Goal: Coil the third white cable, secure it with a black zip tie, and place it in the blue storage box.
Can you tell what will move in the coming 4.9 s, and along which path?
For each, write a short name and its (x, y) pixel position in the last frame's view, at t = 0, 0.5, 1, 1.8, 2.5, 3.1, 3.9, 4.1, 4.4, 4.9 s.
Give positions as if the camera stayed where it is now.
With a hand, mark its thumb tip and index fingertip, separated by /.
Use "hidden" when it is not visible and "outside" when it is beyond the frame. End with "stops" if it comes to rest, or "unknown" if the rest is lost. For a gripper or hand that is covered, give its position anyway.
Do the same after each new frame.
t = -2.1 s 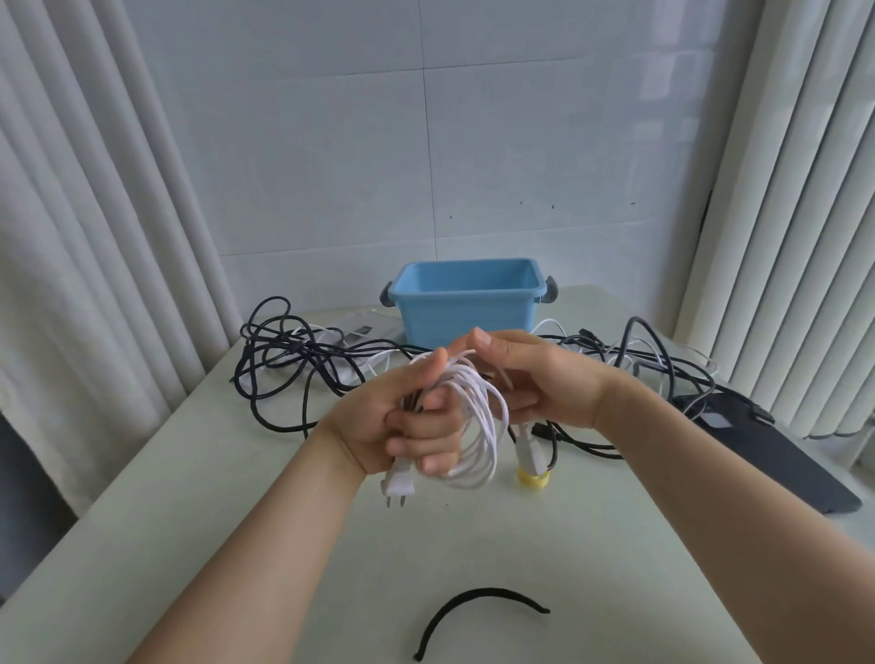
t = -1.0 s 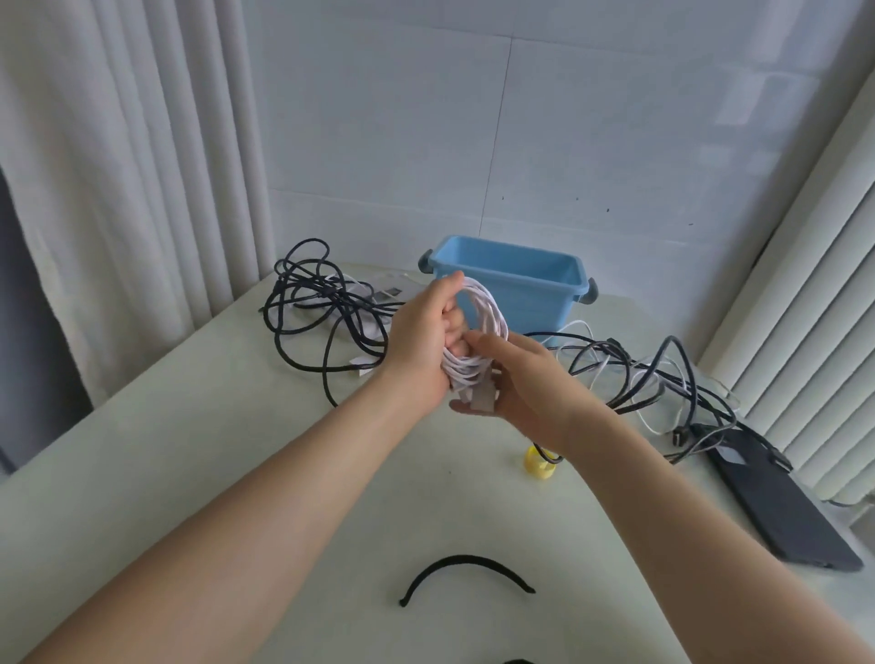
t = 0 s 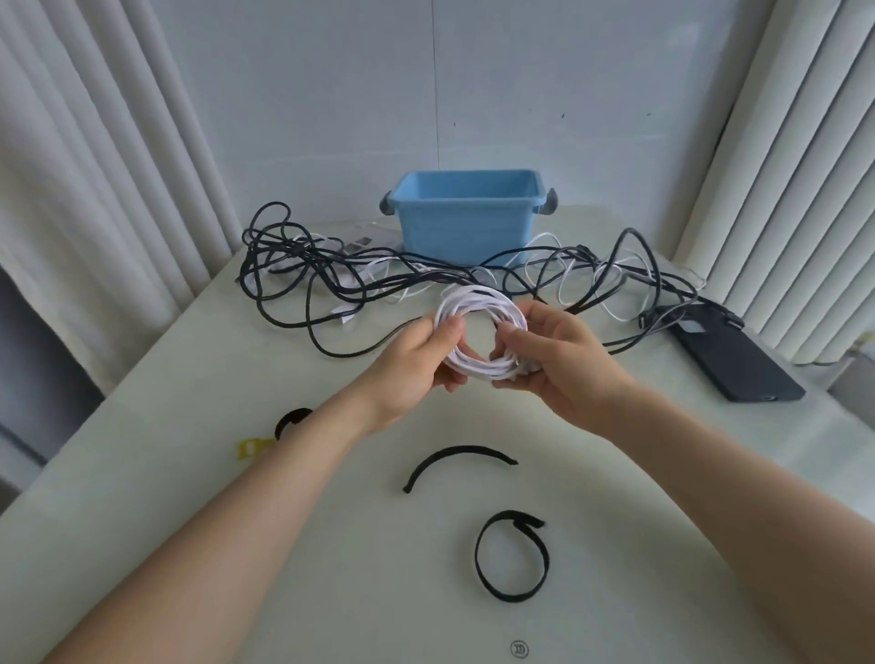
coiled white cable: (480, 331) (513, 336) (523, 345) (490, 371) (490, 366) (487, 398) (494, 398) (501, 401) (496, 402) (490, 399)
black cable tie strap: (458, 450) (459, 451) (426, 374) (452, 373) (436, 343) (448, 329) (468, 324) (481, 341) (492, 354) (483, 353)
left hand: (457, 318)/(465, 351) (467, 466)/(458, 448) (426, 384)/(426, 383) (464, 365)/(473, 371) (464, 344)/(474, 337) (475, 359)/(462, 342) (471, 334)/(468, 335) (480, 347)/(481, 336) (464, 348)/(476, 339) (484, 368)/(475, 343)
right hand: (496, 331)/(491, 328) (528, 336)/(517, 332) (532, 332)/(522, 340) (502, 352)/(491, 359) (493, 373)/(495, 371) (478, 362)/(457, 362) (480, 352)/(499, 355) (484, 355)/(499, 353) (490, 354)/(490, 347) (485, 365)/(485, 350)

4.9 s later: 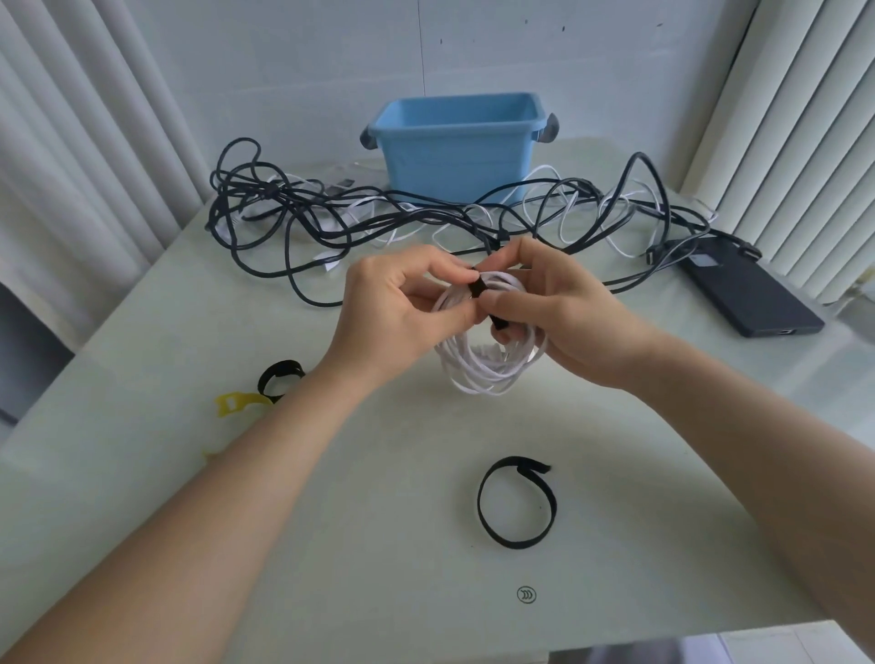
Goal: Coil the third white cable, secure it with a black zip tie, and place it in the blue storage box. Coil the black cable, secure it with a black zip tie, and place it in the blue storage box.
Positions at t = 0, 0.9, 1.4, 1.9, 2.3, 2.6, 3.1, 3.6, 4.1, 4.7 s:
coiled white cable: (489, 340) (489, 330) (488, 302) (491, 189) (462, 70) (448, 74) (459, 123) (468, 148) hidden hidden
black cable tie strap: (481, 290) (474, 283) (502, 237) (537, 116) (503, 61) (476, 70) (484, 129) hidden hidden hidden
blue storage box: (458, 148) (458, 148) (458, 148) (458, 148) (458, 148) (458, 148) (460, 126) stops
long black cable: (376, 223) (376, 223) (376, 223) (376, 223) (376, 223) (376, 223) (376, 223) (376, 223) (376, 223) (514, 231)
left hand: (483, 306)/(472, 279) (474, 297)/(471, 273) (489, 280)/(478, 244) (511, 214)/(514, 211) (449, 82)/(435, 84) (435, 84)/(423, 86) (446, 119)/(438, 123) (452, 138)/(451, 118) (430, 197)/(440, 181) (464, 254)/(459, 259)
right hand: (484, 302)/(483, 286) (483, 296)/(481, 276) (498, 261)/(498, 237) (519, 140)/(536, 126) (491, 81)/(488, 57) (479, 100)/(485, 104) (481, 154)/(498, 176) (482, 138)/(494, 158) (487, 141)/(484, 110) (599, 301)/(593, 293)

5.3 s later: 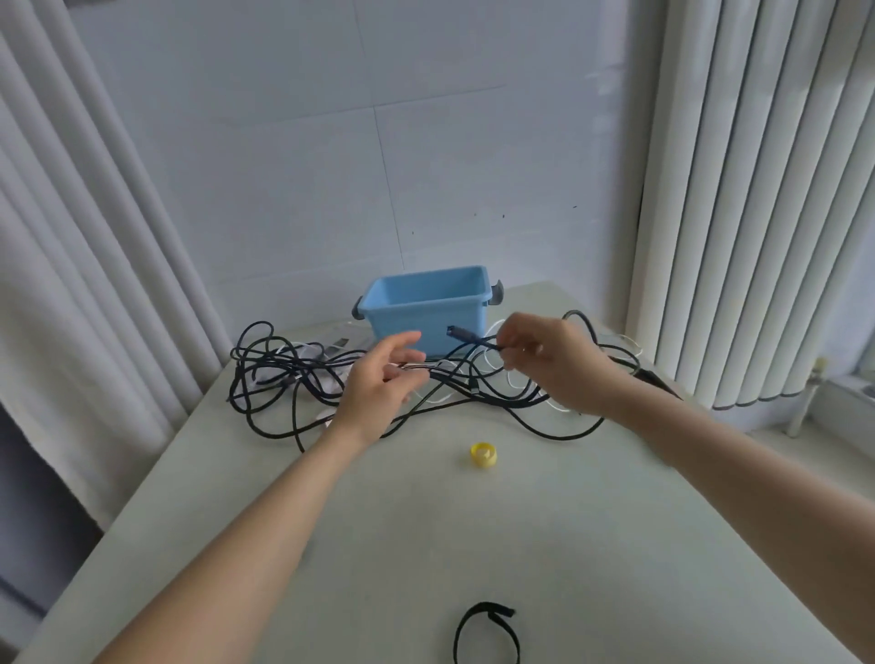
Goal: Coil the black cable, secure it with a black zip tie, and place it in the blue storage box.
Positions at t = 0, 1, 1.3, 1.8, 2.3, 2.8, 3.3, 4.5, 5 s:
long black cable: (485, 356) (384, 267) (373, 256) (387, 151) (396, 279) (385, 381) (384, 330) (425, 336) (459, 287)
left hand: (424, 371)/(424, 339) (299, 325)/(322, 313) (284, 314)/(297, 295) (318, 313)/(335, 310) (316, 326)/(318, 346) (273, 322)/(302, 316) (396, 353)/(415, 342) (377, 319)/(365, 308) (483, 442)/(494, 455)
right hand: (510, 355)/(505, 355) (499, 271)/(496, 255) (466, 272)/(462, 277) (446, 60)/(433, 71) (467, 281)/(461, 300) (436, 381)/(430, 380) (411, 372)/(406, 381) (410, 313)/(413, 342) (464, 255)/(442, 262)

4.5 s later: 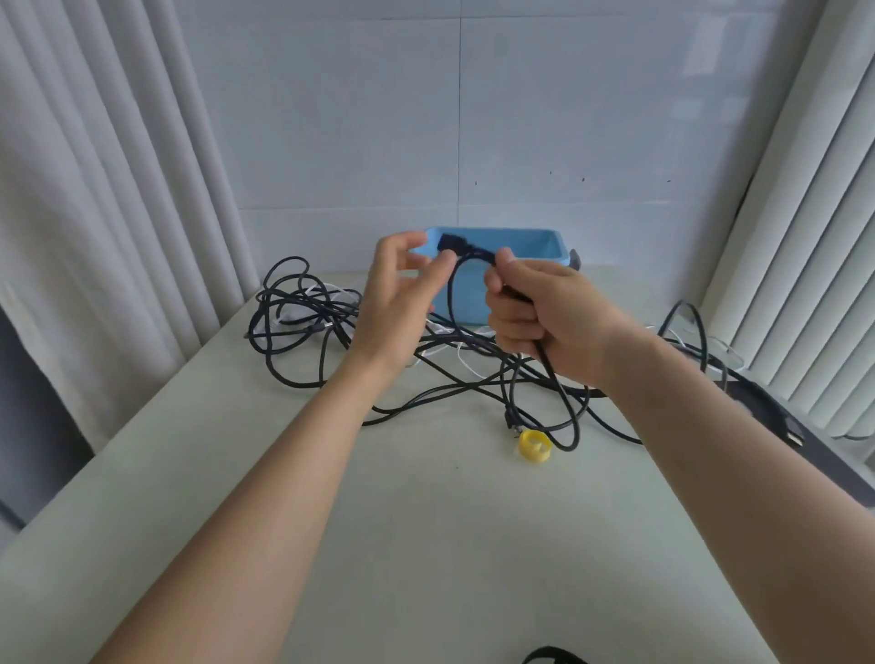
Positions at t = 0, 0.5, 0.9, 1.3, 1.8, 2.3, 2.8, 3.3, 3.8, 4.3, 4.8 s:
long black cable: (492, 294) (551, 243) (536, 291) (465, 283) (518, 285) (550, 283) (511, 325) (509, 290) (597, 259) (561, 282) (517, 309)
left hand: (455, 253)/(434, 242) (553, 433)/(563, 452) (440, 346)/(435, 369) (394, 260)/(414, 267) (495, 294)/(503, 326) (429, 356)/(407, 373) (390, 291)/(398, 312) (528, 318)/(542, 335) (439, 339)/(429, 378) (388, 317)/(396, 337) (493, 296)/(507, 289)
right hand: (496, 254)/(497, 291) (588, 183)/(564, 183) (561, 239)/(588, 278) (485, 285)/(526, 321) (528, 248)/(496, 246) (585, 217)/(627, 256) (504, 295)/(562, 328) (525, 255)/(494, 270) (638, 217)/(652, 233) (586, 226)/(628, 261) (514, 261)/(489, 279)

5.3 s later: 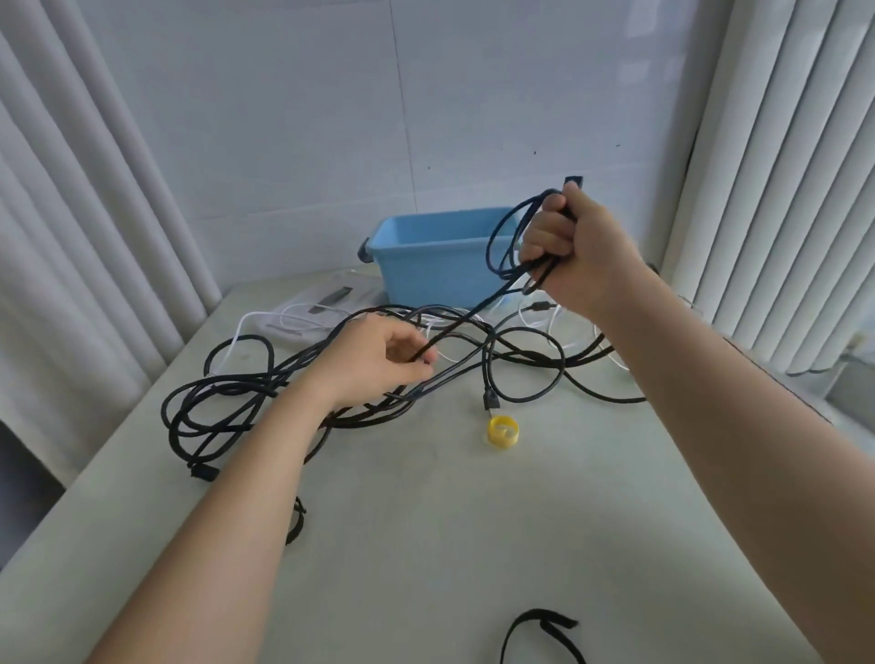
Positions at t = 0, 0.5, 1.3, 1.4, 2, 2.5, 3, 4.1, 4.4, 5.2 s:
long black cable: (526, 246) (600, 246) (469, 295) (471, 293) (554, 244) (578, 229) (510, 262) (510, 116) (530, 75) (480, 116)
left hand: (432, 371)/(435, 362) (398, 370)/(400, 380) (455, 308)/(455, 303) (462, 312)/(462, 315) (421, 366)/(426, 339) (413, 355)/(418, 300) (404, 325)/(407, 317) (365, 321)/(335, 307) (323, 204)/(314, 215) (269, 1)/(292, 37)
right hand: (564, 187)/(558, 207) (644, 201)/(646, 211) (461, 259)/(437, 285) (468, 250)/(440, 274) (589, 181)/(583, 208) (618, 171)/(630, 201) (521, 186)/(566, 227) (481, 47)/(507, 63) (498, 25)/(531, 48) (458, 47)/(473, 88)

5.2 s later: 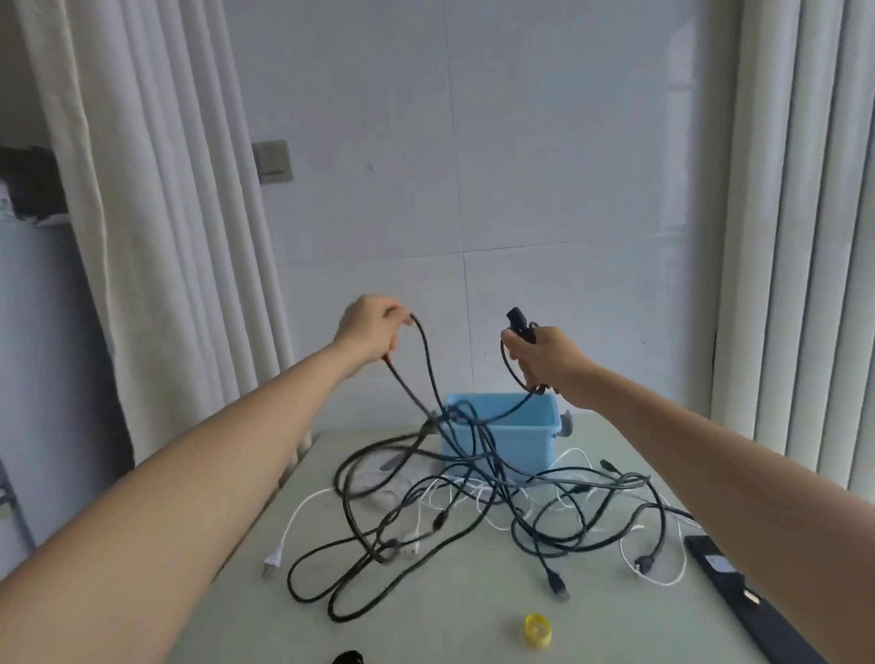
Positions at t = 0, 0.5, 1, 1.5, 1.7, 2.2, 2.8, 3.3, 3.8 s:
long black cable: (517, 370) (509, 384) (487, 319) (475, 281) (473, 312) (509, 429) (535, 486) (526, 487) (516, 533)
left hand: (396, 305)/(406, 323) (352, 285)/(368, 298) (316, 352)/(323, 366) (280, 363)/(294, 372) (299, 345)/(311, 346) (428, 323)/(454, 320) (520, 543)/(548, 545) (522, 484)/(504, 466) (510, 492)/(528, 487)
right hand: (503, 334)/(512, 355) (498, 359)/(510, 374) (472, 285)/(491, 296) (456, 244)/(466, 257) (460, 266)/(476, 292) (504, 399)/(512, 424) (547, 443)/(528, 451) (532, 454)/(524, 468) (523, 484)/(542, 517)

